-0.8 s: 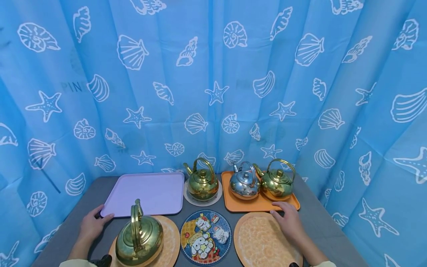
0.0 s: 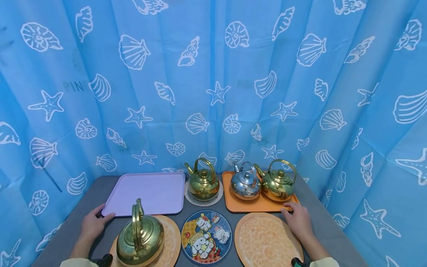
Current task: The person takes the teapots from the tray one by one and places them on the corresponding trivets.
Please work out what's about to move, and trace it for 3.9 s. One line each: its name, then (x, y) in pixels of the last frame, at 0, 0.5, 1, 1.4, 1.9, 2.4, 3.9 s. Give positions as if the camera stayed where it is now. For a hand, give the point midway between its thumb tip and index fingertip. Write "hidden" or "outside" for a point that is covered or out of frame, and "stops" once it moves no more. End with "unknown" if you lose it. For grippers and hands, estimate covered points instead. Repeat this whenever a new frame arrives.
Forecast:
right hand: (287, 208) (293, 207) (301, 205) stops

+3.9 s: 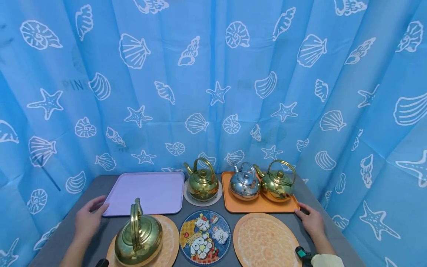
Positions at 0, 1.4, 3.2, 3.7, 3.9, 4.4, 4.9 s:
left hand: (109, 199) (126, 184) (160, 189) (172, 192) (178, 195) (191, 200) (201, 203)

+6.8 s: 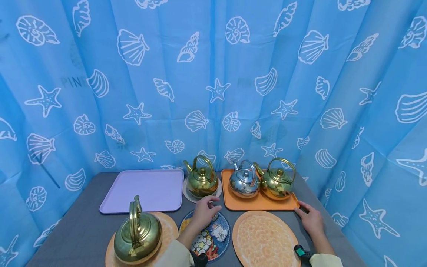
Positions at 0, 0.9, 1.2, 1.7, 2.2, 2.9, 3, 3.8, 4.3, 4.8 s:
left hand: (224, 203) (232, 202) stops
right hand: (302, 205) (303, 205) (302, 205) (305, 196) (306, 173) (298, 167) (297, 166) (294, 168) (295, 168) (302, 170)

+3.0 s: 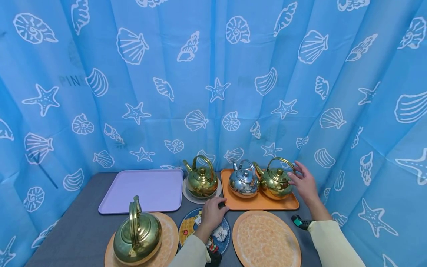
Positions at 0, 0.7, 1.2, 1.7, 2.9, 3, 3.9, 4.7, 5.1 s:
gold teapot: (277, 183) (278, 184) (279, 185) (283, 189) (290, 200) (290, 200) (286, 210) (276, 218) (273, 218)
right hand: (297, 166) (294, 167) (295, 168) (302, 170) (312, 178) (313, 178) (309, 184) (296, 190) (294, 190)

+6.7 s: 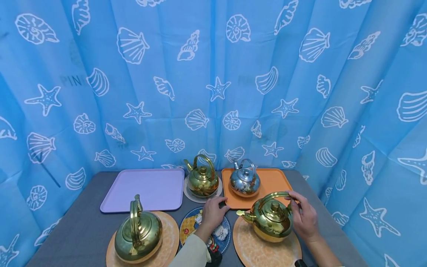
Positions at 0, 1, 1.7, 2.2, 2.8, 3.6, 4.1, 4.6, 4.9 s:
left hand: (233, 201) (233, 202) (232, 201) (232, 201) (231, 201) (234, 192) (242, 176) (250, 171) (255, 170)
right hand: (295, 196) (300, 195) (301, 195) (300, 200) stops

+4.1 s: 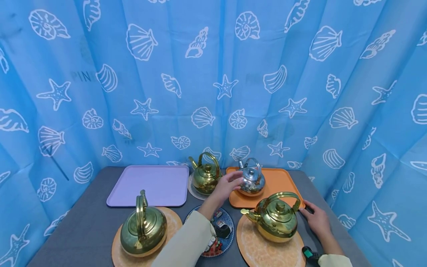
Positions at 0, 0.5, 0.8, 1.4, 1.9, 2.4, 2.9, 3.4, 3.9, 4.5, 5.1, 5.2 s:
silver teapot: (250, 179) (250, 179) (250, 179) (252, 182) (250, 185) (248, 188) (246, 189) (245, 188) (244, 189) (239, 193) (231, 201) (229, 202)
left hand: (247, 176) (255, 170) (260, 170) (264, 169) (259, 170) (257, 172) (253, 172) (252, 172) (249, 171) (242, 176) (232, 181) (231, 182)

